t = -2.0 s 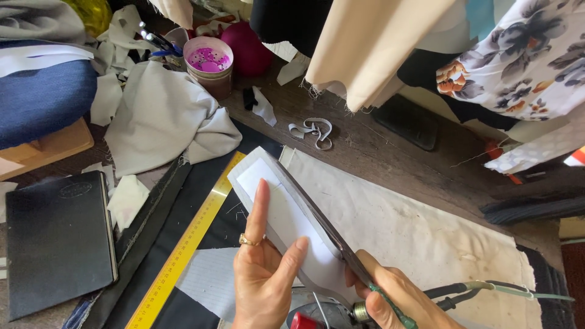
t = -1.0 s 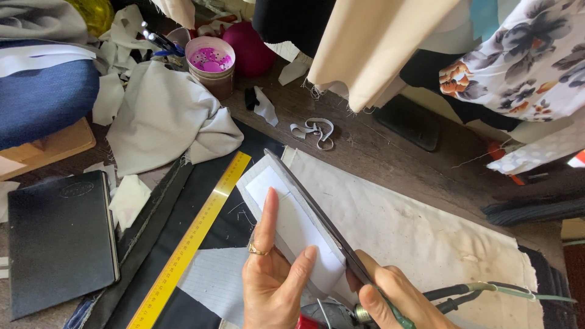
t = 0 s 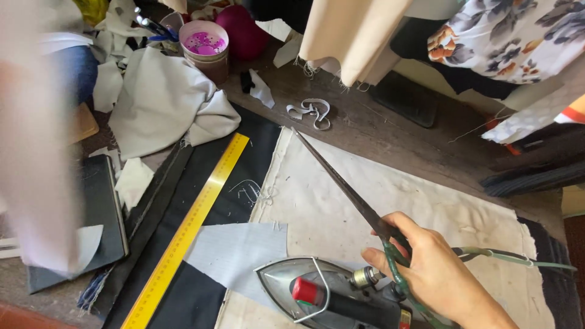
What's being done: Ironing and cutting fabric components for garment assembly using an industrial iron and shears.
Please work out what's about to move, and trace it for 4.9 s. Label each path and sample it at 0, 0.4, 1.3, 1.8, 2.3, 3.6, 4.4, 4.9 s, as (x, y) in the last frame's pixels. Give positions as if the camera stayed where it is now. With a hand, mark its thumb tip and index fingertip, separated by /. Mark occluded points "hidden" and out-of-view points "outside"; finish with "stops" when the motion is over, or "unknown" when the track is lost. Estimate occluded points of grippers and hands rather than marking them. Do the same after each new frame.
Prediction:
large shears with green handles: (373, 220) (381, 235) (390, 239) (396, 242) (388, 238) (378, 193) (308, 157) (308, 158)
long curved gray fabric strip with white interfacing: (268, 255) outside stops
bunch of loose white threads: (253, 194) (247, 188) (284, 131) (312, 115) stops
right hand: (366, 254)/(379, 241) (365, 261)/(378, 249) (380, 264)/(390, 256) (376, 263)/(389, 258) (376, 261)/(386, 251) (362, 207)/(382, 202) (312, 181)/(316, 163) (465, 323)/(466, 321)

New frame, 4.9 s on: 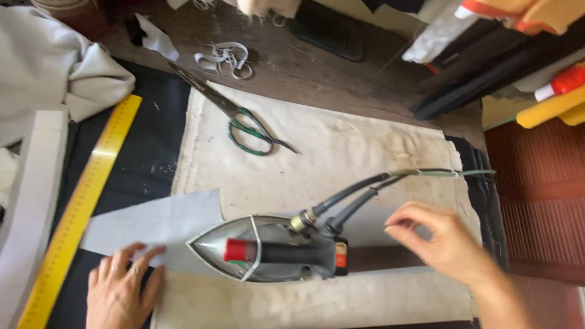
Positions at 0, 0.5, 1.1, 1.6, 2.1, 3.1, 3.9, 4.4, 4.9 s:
dark wooden pressing block: (388, 258) (391, 261) (399, 262) (400, 244) (389, 268) (393, 248) (445, 316) stops
left hand: (155, 269)/(154, 248) (131, 256)/(132, 238) (118, 253)/(126, 237) (120, 251)/(117, 234) (119, 252)/(113, 235) (119, 250)/(109, 237) (124, 256)/(117, 239) stops
right hand: (386, 233)/(388, 231) (385, 275)/(382, 244) (407, 277)/(402, 244) (398, 258)/(398, 228) (383, 281)/(385, 250) (385, 261)/(385, 231) (379, 261)/(375, 240) (255, 288)/(281, 260) (251, 287)/(280, 260)

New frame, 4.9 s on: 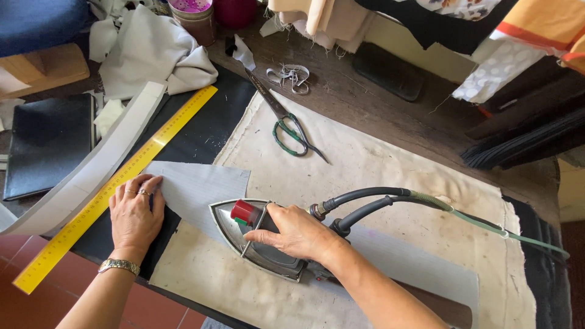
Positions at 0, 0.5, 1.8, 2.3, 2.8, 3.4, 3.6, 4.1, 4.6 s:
long curved gray fabric strip with white interfacing: (87, 179) (87, 179) (89, 183) (122, 76) (88, 138) (91, 166) (96, 168) (98, 170) (88, 152)
left hand: (163, 191)/(160, 179) (163, 191)/(160, 179) (101, 187)/(84, 153) (101, 68)/(87, 16) (64, 154)/outside (69, 182)/(28, 196) (112, 175)/(52, 187) (95, 196)/(65, 176) (17, 179)/(12, 174)

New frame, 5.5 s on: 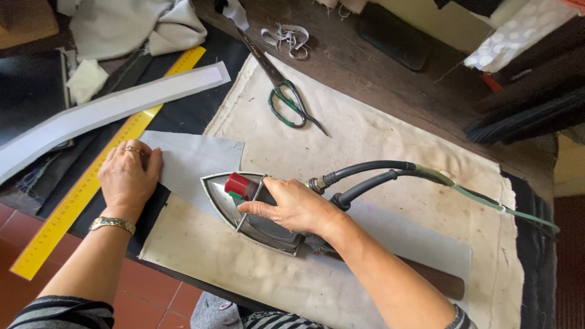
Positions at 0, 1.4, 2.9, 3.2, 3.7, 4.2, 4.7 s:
industrial steam iron with red-capped handle: (268, 212) (295, 208) (296, 207) (294, 209) (281, 213) (284, 218) (360, 259)
dark wooden pressing block: (411, 271) (396, 263) (418, 291) (411, 269) (330, 312) (225, 314) (215, 273)
left hand: (159, 151)/(147, 157) (387, 267)/(400, 243) (396, 292)/(415, 279) (387, 294)/(411, 259) outside/(362, 317) outside/(235, 289) (215, 286)/(231, 256)
right hand: (240, 208)/(275, 205) (264, 209)/(275, 205) (268, 209)/(269, 204) (260, 207)/(278, 209) (247, 211)/(286, 210) (253, 215)/(283, 209) (334, 264)/(354, 255)

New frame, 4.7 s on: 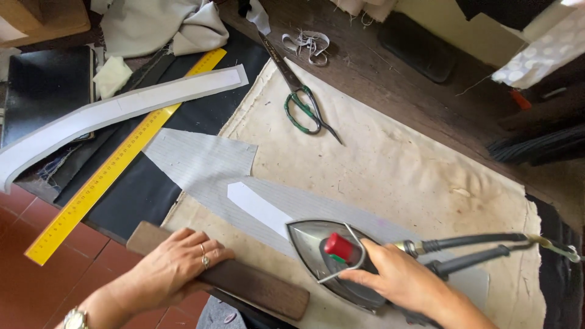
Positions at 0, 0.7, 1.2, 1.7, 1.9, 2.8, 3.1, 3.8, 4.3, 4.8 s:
large shears with green handles: (292, 81) (292, 81) (292, 81) (292, 81) (292, 81) (292, 81) (292, 81) (315, 119) (439, 243) (542, 326)
industrial steam iron with red-capped handle: (366, 270) (272, 207) (276, 209) stops
dark wooden pressing block: (218, 271) (217, 266) (212, 261) (288, 302) (356, 319) (389, 289) (384, 290) (384, 290) (384, 290) (372, 293)
left hand: (217, 284)/(235, 255) (224, 283)/(223, 247) (220, 279)/(225, 242) (284, 303)/(291, 284) (337, 314)/(340, 301) (313, 215)/(317, 207) (316, 220)/(317, 208) (309, 222)/(314, 208) (382, 307)/(397, 281) (394, 323)/(407, 291)
right hand: (338, 273)/(359, 265) (235, 200)/(272, 196) (240, 207)/(279, 195) outside/(311, 286) outside/(364, 308) (393, 305)/(401, 275) (388, 219)/(383, 207) (342, 163)/(342, 137) (475, 289)/(469, 263) outside

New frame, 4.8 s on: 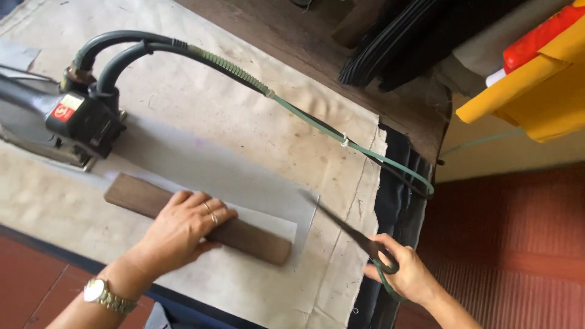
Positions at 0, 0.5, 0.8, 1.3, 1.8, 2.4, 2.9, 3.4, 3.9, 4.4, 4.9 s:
large shears with green handles: (365, 242) (377, 259) (384, 262) (362, 239) (363, 236) (363, 235) (364, 236) (364, 237) (363, 239) (346, 234) (344, 234)
dark wooden pressing block: (197, 219) (212, 273) stops
left hand: (220, 249)/(234, 215) (261, 305)/(251, 265) (292, 294)/(281, 258) (296, 289)/(278, 264) stops
right hand: (361, 271)/(369, 252) (377, 276)/(387, 275) (409, 281)/(393, 259) (378, 255)/(377, 258) (372, 253)/(390, 247) (372, 252)/(392, 247) (373, 251)/(397, 248) (373, 252)/(394, 251) (378, 255)/(383, 253) (354, 248)/(375, 248) (357, 248)/(368, 249)

